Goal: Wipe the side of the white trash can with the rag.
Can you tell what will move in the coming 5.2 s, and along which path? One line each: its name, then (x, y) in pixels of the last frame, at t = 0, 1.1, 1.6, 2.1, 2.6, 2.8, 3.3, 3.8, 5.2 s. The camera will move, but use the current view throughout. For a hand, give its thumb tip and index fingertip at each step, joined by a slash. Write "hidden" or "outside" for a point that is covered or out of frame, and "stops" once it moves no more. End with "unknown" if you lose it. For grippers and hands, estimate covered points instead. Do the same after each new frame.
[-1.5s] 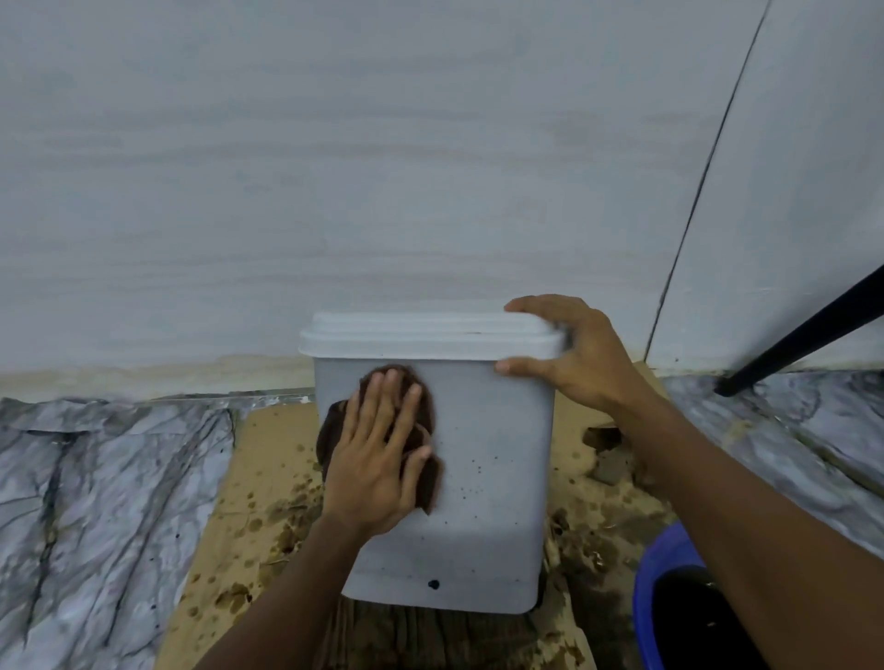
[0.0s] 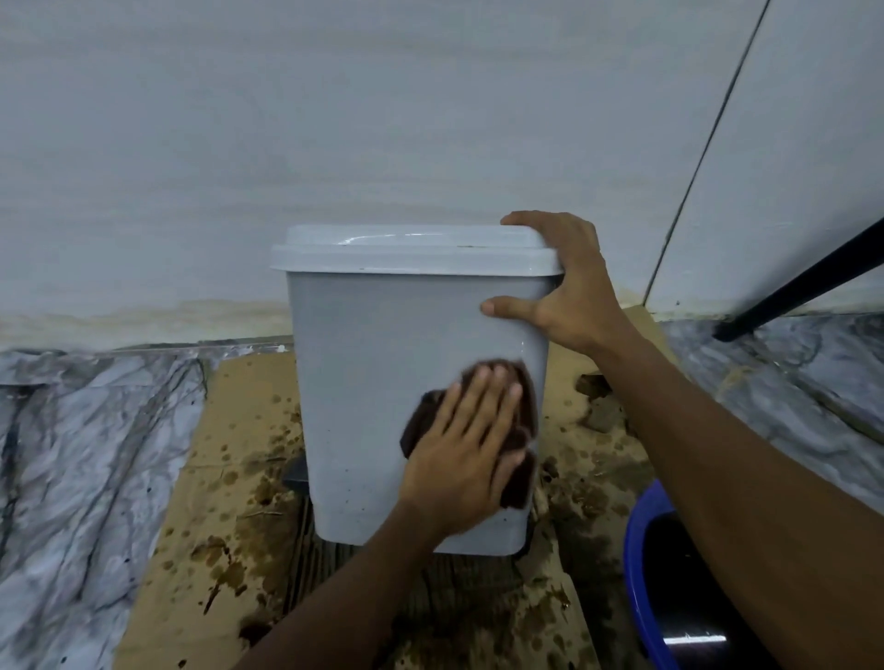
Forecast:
white pedal trash can: (417, 384) (418, 378) (419, 386) (421, 392) (421, 393) (422, 394) (421, 390) (423, 388) (417, 415)
brown rag: (475, 431) (496, 488) (444, 393) (395, 336) (346, 403) (378, 432) (374, 482) (375, 483) (361, 325)
left hand: (516, 442)/(507, 379) (531, 510)/(539, 452) (485, 397)/(449, 334) (421, 309)/(353, 278) (364, 388)/(296, 362) (415, 420)/(359, 375) (370, 463)/(313, 476) (365, 469)/(325, 506) (355, 308)/(328, 269)
right hand: (485, 299)/(510, 219) (486, 299)/(514, 222) (484, 298)/(514, 226) (482, 290)/(508, 230) (479, 301)/(510, 232) (480, 305)/(512, 236) (479, 301)/(515, 234) (478, 305)/(517, 237) (479, 333)/(517, 254)

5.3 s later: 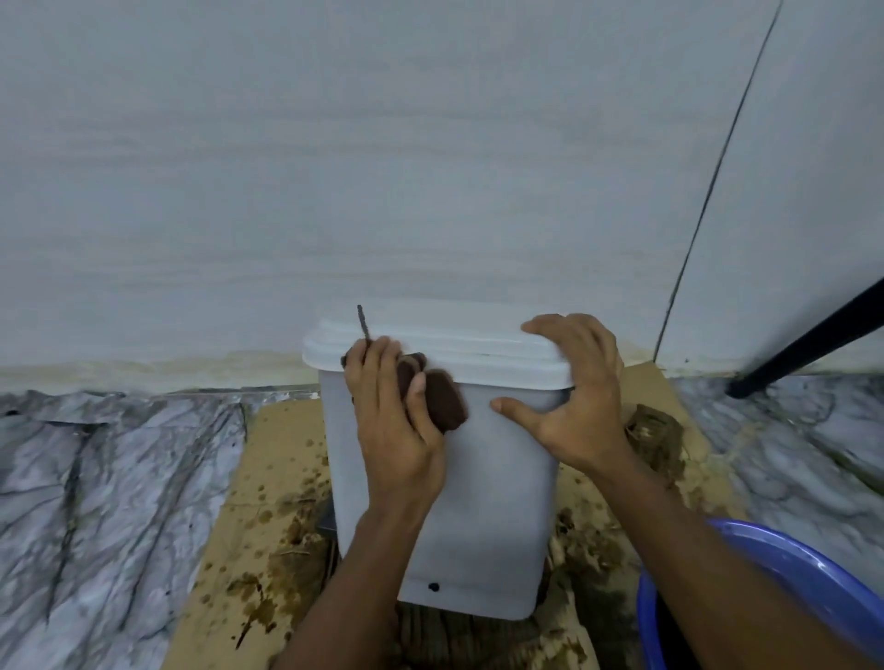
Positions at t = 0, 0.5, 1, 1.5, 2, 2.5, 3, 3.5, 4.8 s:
brown rag: (414, 387) (431, 386) (436, 391) (448, 392) (481, 393) (508, 404) (500, 398) (356, 377) (498, 492)
left hand: (411, 370)/(394, 342) (442, 375)/(420, 353) (439, 378)/(427, 361) (453, 374)/(440, 351) (482, 377)/(472, 351) (508, 378)/(502, 360) (524, 396)/(513, 352) (356, 366)/(316, 339) (534, 511)/(542, 459)
right hand: (494, 394)/(526, 327) (492, 408)/(525, 337) (515, 386)/(526, 337) (544, 347)/(527, 329) (544, 351)/(529, 329) (570, 345)/(536, 330) (573, 332)/(534, 323) (546, 330)/(528, 312) (516, 336)/(534, 307)

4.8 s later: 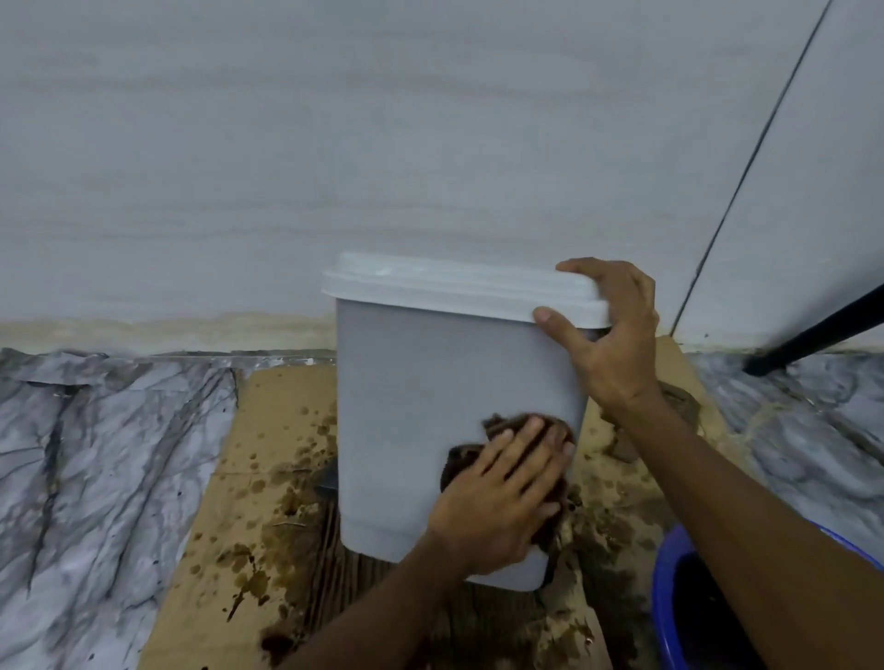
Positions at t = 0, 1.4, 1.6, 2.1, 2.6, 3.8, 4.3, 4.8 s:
white pedal trash can: (459, 417) (446, 461) (435, 507) (442, 507) (423, 518) (465, 453) (452, 459) (482, 483)
brown rag: (511, 472) (324, 452) (279, 460) (314, 462) (304, 390) (307, 403) (318, 384) (385, 474)
left hand: (551, 494)/(562, 439) (242, 447)/(256, 422) (174, 426)/(181, 388) (270, 445)/(205, 470) (304, 360)/(298, 364) (268, 337)/(290, 374) (333, 323)/(323, 317) (337, 417)/(322, 389)
right hand: (544, 300)/(565, 267) (518, 438)/(548, 372) (540, 469)/(543, 421) (528, 386)/(555, 350) (450, 449)/(477, 407) (574, 381)/(637, 311) (419, 504)/(487, 355) (556, 478)/(522, 336)

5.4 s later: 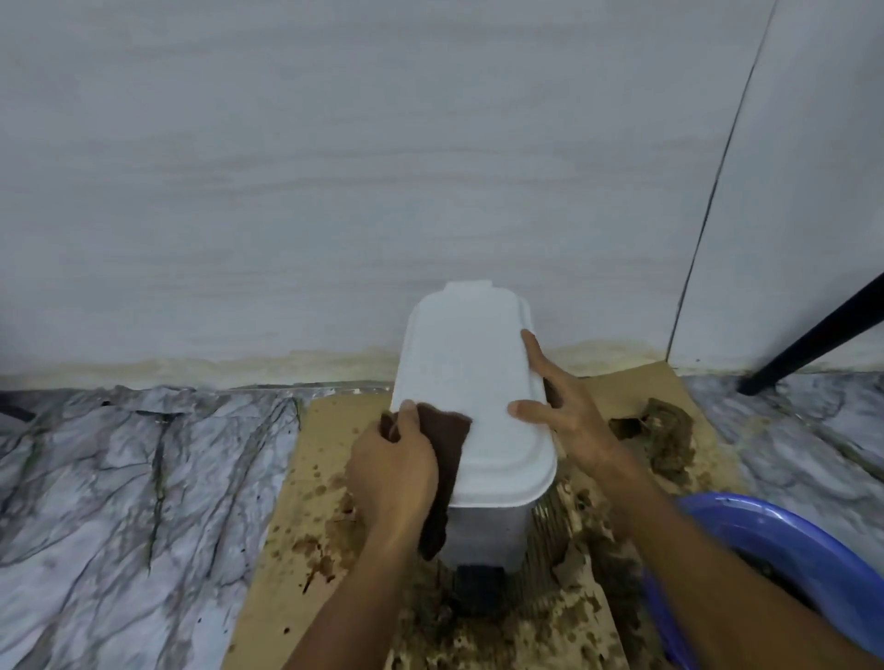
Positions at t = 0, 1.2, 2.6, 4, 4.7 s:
white pedal trash can: (474, 431) (471, 383) (468, 378) stops
brown rag: (437, 461) (457, 360) (497, 418) (454, 426) (509, 457)
left hand: (401, 397)/(411, 428) (474, 360)/(454, 320) (526, 440)/(537, 394) (463, 423)/(429, 381) (536, 481)/(526, 444)
right hand: (502, 407)/(519, 336) (471, 255)/(474, 258) (468, 288)/(483, 262) stops

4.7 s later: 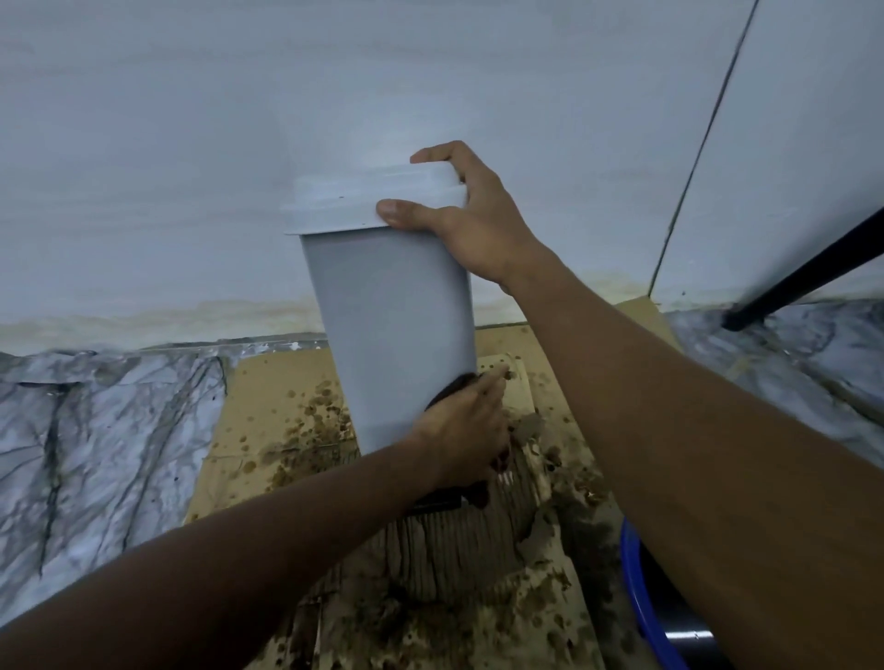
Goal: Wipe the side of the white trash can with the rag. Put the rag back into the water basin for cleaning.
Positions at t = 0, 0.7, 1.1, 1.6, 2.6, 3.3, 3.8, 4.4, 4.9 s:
white pedal trash can: (398, 332) (402, 364) (402, 366) (407, 411) stops
brown rag: (464, 428) (343, 323) (325, 316) (389, 475) (431, 515) outside outside outside outside
left hand: (497, 458)/(485, 410) (338, 322)/(290, 279) (311, 309)/(294, 271) (417, 478)/(405, 386) (422, 508)/(432, 441) outside/(672, 490) outside outside outside
right hand: (378, 204)/(411, 169) (378, 226)/(406, 177) (377, 324)/(415, 239) (417, 519)/(448, 382) (510, 512)/(465, 393) (762, 578)/(803, 491) outside outside outside

